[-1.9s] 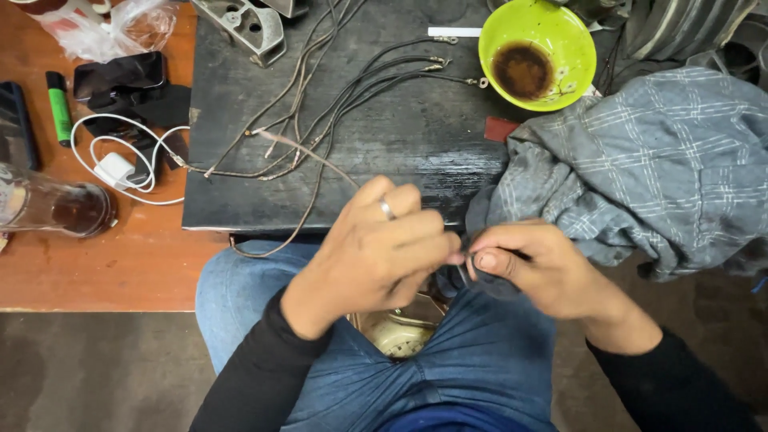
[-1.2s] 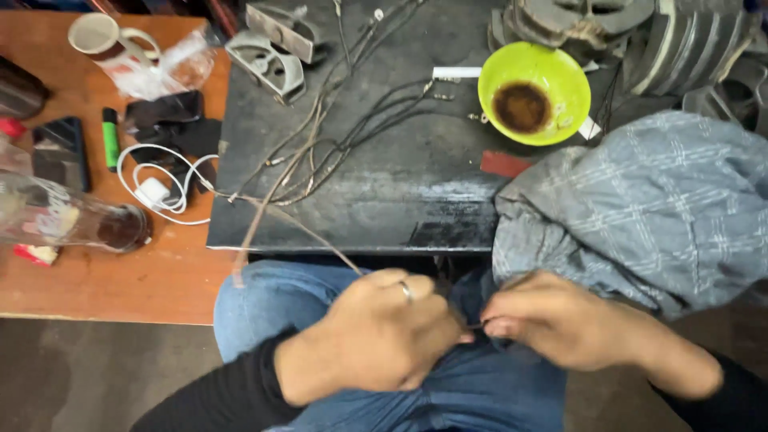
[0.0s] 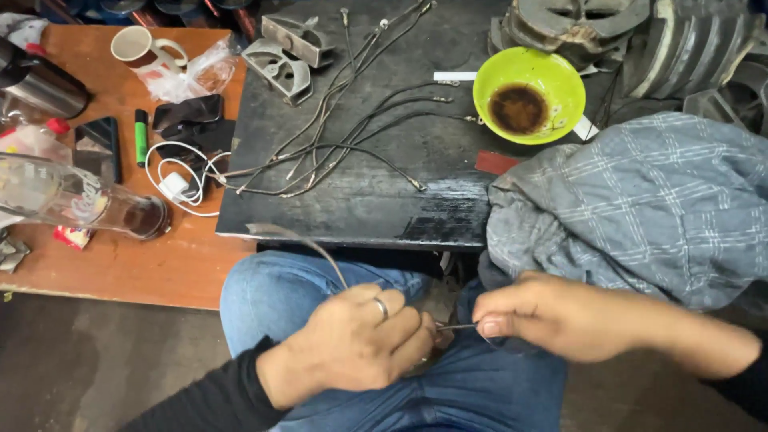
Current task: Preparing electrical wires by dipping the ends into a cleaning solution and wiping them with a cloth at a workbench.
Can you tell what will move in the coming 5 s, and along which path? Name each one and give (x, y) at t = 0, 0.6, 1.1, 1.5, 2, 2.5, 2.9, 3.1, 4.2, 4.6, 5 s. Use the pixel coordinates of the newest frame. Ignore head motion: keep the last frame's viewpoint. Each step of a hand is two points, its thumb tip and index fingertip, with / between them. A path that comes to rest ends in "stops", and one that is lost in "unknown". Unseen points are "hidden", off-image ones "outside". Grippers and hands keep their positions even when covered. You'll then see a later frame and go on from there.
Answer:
thin dark wire with ring terminal: (454, 326) (449, 318) (463, 324) (445, 270) (458, 270) (363, 255) (463, 328) (460, 330) (459, 276) (455, 211) (440, 228)
gray plaid cloth: (642, 214) (634, 211) (621, 204) (650, 210) (654, 208) (642, 212) (631, 213) (626, 208) (629, 206) (621, 201) (606, 197)
left hand: (436, 332)/(420, 331) (424, 329)/(406, 327) (435, 324)/(412, 346) (415, 273)/(417, 269) (445, 273)/(422, 291) (459, 315)/(430, 313) (437, 345)/(420, 347) (429, 347)/(409, 350) (432, 301)/(421, 313) (444, 227)/(456, 250) (434, 248)/(441, 271)
right hand: (480, 330)/(497, 339) (480, 323)/(488, 329) (485, 283)/(497, 289) (479, 277)/(483, 298) (467, 274)/(472, 257) (478, 314)/(497, 332) (491, 342)/(492, 331) (495, 338)/(496, 324) (757, 190)/(749, 175) (686, 189)/(675, 190) (451, 239)/(457, 224)

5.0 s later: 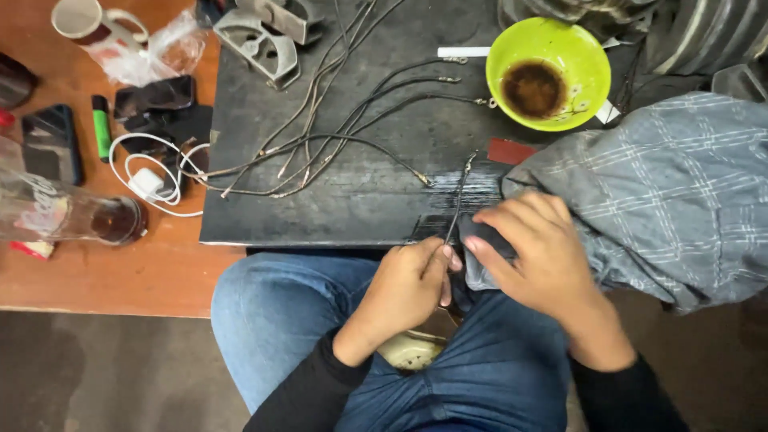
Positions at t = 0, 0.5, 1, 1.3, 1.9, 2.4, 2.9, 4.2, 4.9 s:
thin dark wire with ring terminal: (454, 226) (454, 230) (459, 208) (454, 223) (446, 236) (450, 238) (453, 235) (455, 222) (453, 222)
gray plaid cloth: (654, 198) (637, 198) (633, 197) (642, 197) (649, 201) (651, 203) stops
left hand: (448, 249)/(456, 273) (451, 255)/(439, 273) (452, 257)/(449, 275) (451, 252)/(454, 275) (433, 258)/(435, 283) (440, 257)/(443, 282) (442, 255)/(446, 279) stops
right hand: (470, 242)/(476, 224) (464, 204)/(460, 203) (456, 235)/(455, 239) (466, 206)/(470, 214) (458, 195)/(463, 200) (458, 201)/(466, 205) (467, 202)/(476, 206) (464, 176)/(465, 172) (462, 219)/(463, 223)

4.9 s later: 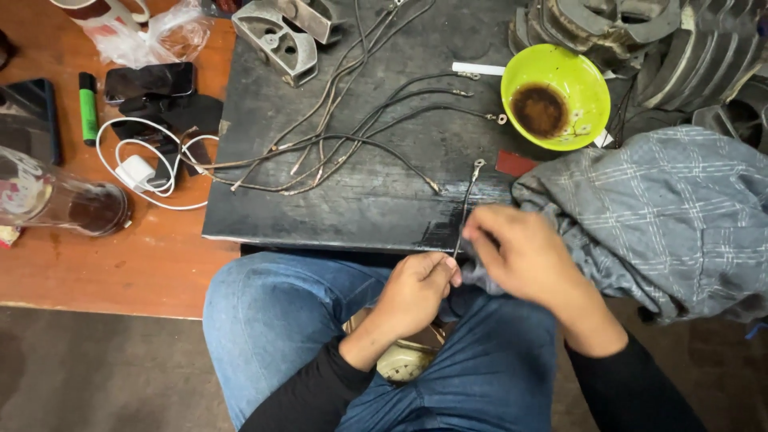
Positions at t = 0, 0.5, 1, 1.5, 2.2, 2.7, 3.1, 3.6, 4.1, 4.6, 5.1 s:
thin dark wire with ring terminal: (461, 230) (461, 229) (466, 212) (460, 236) (459, 237) (455, 251) (466, 215) (470, 232) (460, 245) (467, 222) (460, 239)
gray plaid cloth: (654, 222) (646, 221) (643, 214) (637, 215) (638, 215) (642, 217) (648, 213) (655, 208) (628, 208) (627, 213) (644, 223)
left hand: (449, 258)/(455, 286) (451, 263)/(455, 288) (452, 262)/(453, 289) (452, 261)/(457, 287) (452, 261)/(455, 289) (452, 261)/(456, 287) (454, 260)/(455, 291) (465, 261)/(469, 283) (459, 266)/(457, 270) (455, 267)/(452, 275) (456, 264)/(453, 266)
right hand: (471, 228)/(472, 232) (467, 172)/(473, 175) (457, 239)/(465, 247) (466, 198)/(474, 205) (465, 207)/(475, 212) (466, 170)/(478, 175) (464, 242)/(468, 245) (543, 215)/(546, 207) (461, 213)/(466, 195) (466, 260)/(453, 253) (462, 184)/(460, 172)

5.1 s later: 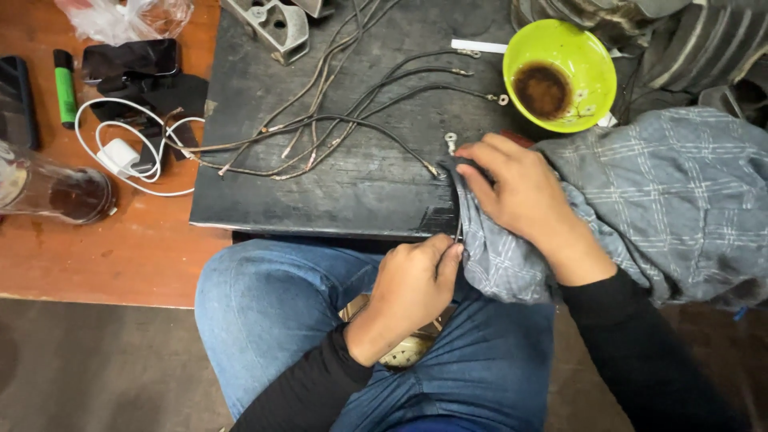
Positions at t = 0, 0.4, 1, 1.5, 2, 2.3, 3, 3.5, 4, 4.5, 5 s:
gray plaid cloth: (650, 206) (649, 200) (657, 205) (655, 207) (655, 200) (656, 202) (664, 205) (667, 208) (669, 208) (662, 205) (661, 211)
right hand: (461, 168)/(459, 156) (456, 198)/(468, 190) (462, 200)/(474, 197) (459, 181)/(470, 180) (460, 173)/(472, 175) (463, 196)/(475, 202) (469, 203)/(472, 208) (464, 165)/(468, 171) (486, 221)/(475, 215) (463, 220)/(455, 214) (461, 165)/(459, 163)

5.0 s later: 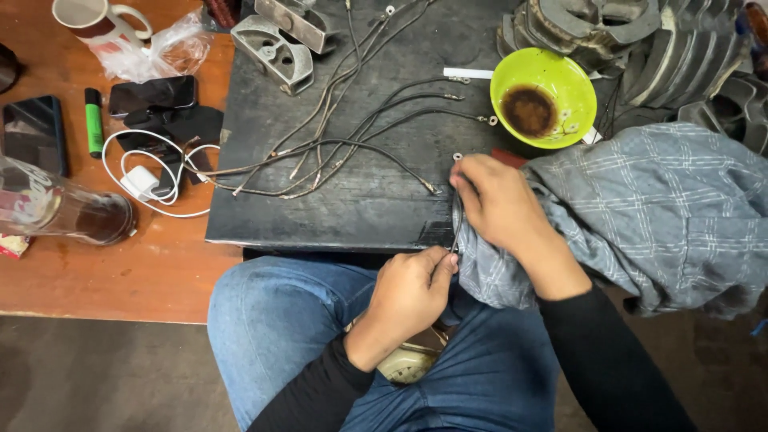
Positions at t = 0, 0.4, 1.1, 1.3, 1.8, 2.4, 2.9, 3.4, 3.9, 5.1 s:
gray plaid cloth: (642, 218) (641, 214) (632, 213) (631, 213) (622, 214) (628, 215) (625, 213) (626, 216) (626, 215) (638, 216)
right hand: (455, 181)/(453, 179) (462, 187)/(457, 183) (461, 196)/(450, 191) (459, 200)/(449, 197) (457, 180)/(451, 175) (456, 188)/(447, 188) (459, 207)/(453, 207) (465, 174)/(458, 173) (460, 199)/(453, 202) (464, 203)/(453, 201)

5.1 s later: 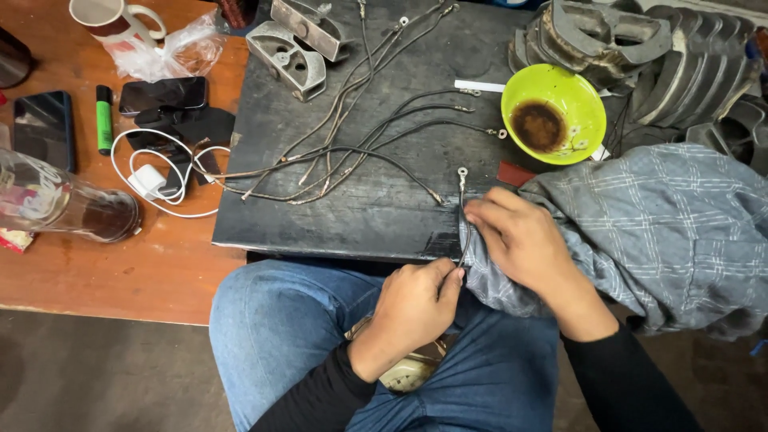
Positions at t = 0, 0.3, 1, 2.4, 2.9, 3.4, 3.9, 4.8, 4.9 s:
thin dark wire with ring terminal: (467, 242) (466, 240) (466, 239) (471, 245) (475, 231) (473, 242) (476, 229) (476, 242) (477, 239)
right hand: (471, 215)/(460, 213) (466, 207)/(456, 202) (477, 251)/(464, 250) (471, 221)/(467, 218) (472, 264)/(463, 262) (483, 225)/(476, 222) (472, 251)/(462, 250) (483, 207)/(476, 204) (483, 198)/(479, 192)

